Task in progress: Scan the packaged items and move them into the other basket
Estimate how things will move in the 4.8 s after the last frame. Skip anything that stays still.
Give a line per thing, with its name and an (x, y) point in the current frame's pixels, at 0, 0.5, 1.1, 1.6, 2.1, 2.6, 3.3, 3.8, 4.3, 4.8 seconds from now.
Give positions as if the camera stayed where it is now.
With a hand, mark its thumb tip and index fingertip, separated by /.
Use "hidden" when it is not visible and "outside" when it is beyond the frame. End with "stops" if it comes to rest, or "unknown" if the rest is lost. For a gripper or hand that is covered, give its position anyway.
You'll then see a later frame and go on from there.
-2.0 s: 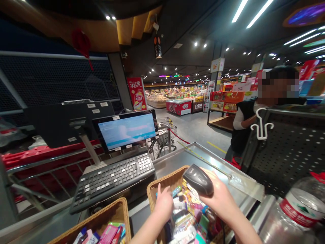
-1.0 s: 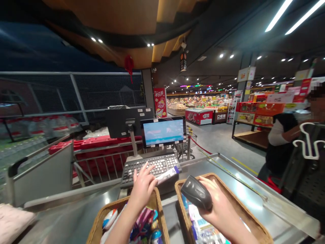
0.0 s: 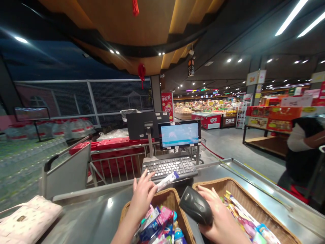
black barcode scanner: (196, 205) (181, 216) (179, 219) (231, 204) (262, 196) (264, 189) (255, 185) (247, 185) (222, 181) (211, 182)
white and purple candy stick: (167, 180) (155, 207) hidden hidden hidden hidden hidden hidden hidden hidden
white and purple candy stick: hidden hidden hidden hidden hidden (240, 221) (221, 187) (210, 172) (192, 167) (183, 170)
left hand: (155, 186)/(155, 193) (143, 212)/(143, 220) (147, 238)/(153, 230) (194, 221)/(196, 215) outside/(236, 239) (232, 220)/(234, 222) (214, 189)/(214, 192) (202, 173)/(202, 179) (184, 170)/(184, 174) (175, 172)/(176, 176)
right hand: (204, 223)/(189, 204) (190, 235)/(175, 216) (186, 239)/(173, 218) (238, 221)/(225, 196) (268, 210)/(256, 190) (267, 201)/(258, 183) (257, 194)/(249, 178) (252, 197)/(241, 180) (231, 194)/(218, 181) (218, 194)/(208, 183)

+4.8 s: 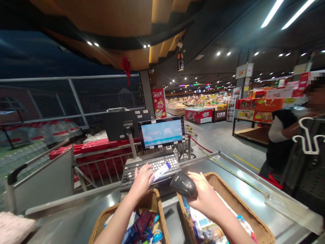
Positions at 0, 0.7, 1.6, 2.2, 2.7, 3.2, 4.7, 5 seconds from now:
black barcode scanner: (184, 185) (175, 192) (187, 195) (196, 197) (227, 186) (230, 180) (202, 184) (191, 185)
white and purple candy stick: (161, 171) (151, 180) (115, 225) hidden hidden hidden hidden hidden
yellow-orange candy roll: hidden hidden hidden hidden hidden hidden (170, 168) (160, 169)
left hand: (152, 175)/(154, 179) (142, 184)/(144, 189) outside (177, 225)/(178, 219) (220, 238)/(221, 222) (221, 219)/(216, 215) (164, 173)/(162, 174) (155, 175)/(154, 175)
right hand: (190, 198)/(181, 186) (182, 206)/(172, 193) unknown

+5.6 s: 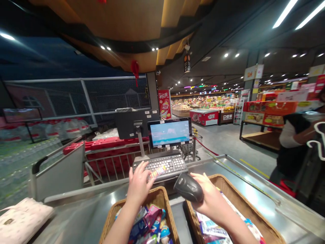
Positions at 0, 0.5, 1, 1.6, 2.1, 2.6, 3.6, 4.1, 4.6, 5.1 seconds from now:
black barcode scanner: (189, 188) (176, 194) (157, 209) (191, 197) (242, 185) (255, 180) (236, 171) (206, 172) (193, 179) (182, 187)
yellow-orange candy roll: (158, 171) (142, 190) (126, 226) (118, 233) stops
small pink candy bottle: hidden hidden hidden hidden hidden hidden (202, 174) (178, 160) (166, 161) (155, 168)
left hand: (152, 177)/(151, 177) (138, 197)/(136, 198) (125, 233)/(122, 242) (150, 220)/(151, 211) (213, 208)/(216, 201) (232, 212)/(230, 207) (195, 175)/(194, 176) (173, 163)/(172, 164) (160, 166)/(160, 167) (147, 174)/(148, 175)
right hand: (196, 202)/(184, 188) (183, 209)/(172, 195) (162, 223)/(155, 215) (195, 211)/(186, 193) (241, 196)/(235, 180) (259, 191)/(249, 177) (237, 179)/(231, 167) (212, 184)/(202, 171) (200, 192)/(189, 177) (190, 202)/(178, 187)

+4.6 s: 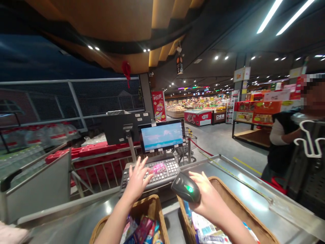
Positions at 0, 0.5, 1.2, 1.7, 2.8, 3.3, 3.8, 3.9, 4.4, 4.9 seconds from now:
black barcode scanner: (186, 188) (174, 198) (163, 216) (205, 207) (247, 189) (248, 189) (247, 189) (247, 189) (248, 190) (250, 191)
small pink candy bottle: (157, 168) (145, 177) (147, 238) hidden hidden hidden hidden hidden hidden hidden
green and pink candy tube: (238, 235) (238, 235) (238, 235) (238, 235) (238, 235) (237, 222) (229, 217) (227, 216) (228, 223) (225, 222)
left hand: (151, 174)/(151, 175) (137, 184)/(138, 186) (138, 243)/(139, 242) (164, 220)/(167, 206) outside/(239, 236) outside/(242, 230) unknown
right hand: (194, 203)/(182, 186) (183, 215)/(170, 199) (171, 234)/(161, 222) (210, 224)/(200, 202) (251, 200)/(243, 184) stops

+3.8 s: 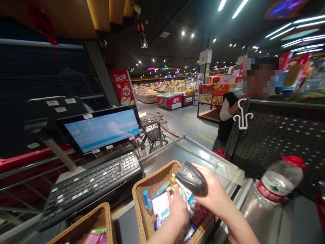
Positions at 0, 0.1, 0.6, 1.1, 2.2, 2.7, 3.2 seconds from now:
black barcode scanner: (192, 179) (192, 179) (192, 179) (194, 180) (157, 165) (113, 206) (89, 232)
green and pink candy tube: (182, 199) (181, 199) (181, 205) (178, 207) (119, 172) (82, 187) (53, 206)
right hand: (195, 191)/(187, 174) (195, 191)/(188, 174) (193, 190)/(187, 173) (194, 191)/(189, 173) (161, 179)/(155, 164) (120, 224)/(108, 204) outside/(84, 230)

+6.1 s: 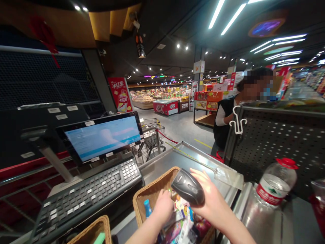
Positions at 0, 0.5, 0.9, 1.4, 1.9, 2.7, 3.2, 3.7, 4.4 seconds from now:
black barcode scanner: (188, 187) (193, 188) (193, 186) (187, 186) (190, 184) (164, 186) (135, 200) (103, 240) outside
white and purple candy stick: hidden hidden hidden hidden (180, 204) (140, 188) (107, 198) (82, 213) outside
left hand: (172, 213)/(175, 204) (183, 221)/(187, 221) (176, 196)/(183, 192) (177, 221)/(178, 202) (175, 208)/(178, 201) (127, 194)/(127, 198) (85, 209)/(88, 215) (55, 228)/(58, 236) outside
right hand: (191, 202)/(182, 181) (195, 204)/(186, 183) (196, 202)/(187, 180) (192, 201)/(181, 181) (194, 198)/(185, 180) (168, 204)/(159, 186) (138, 221)/(130, 200) outside/(100, 239) outside

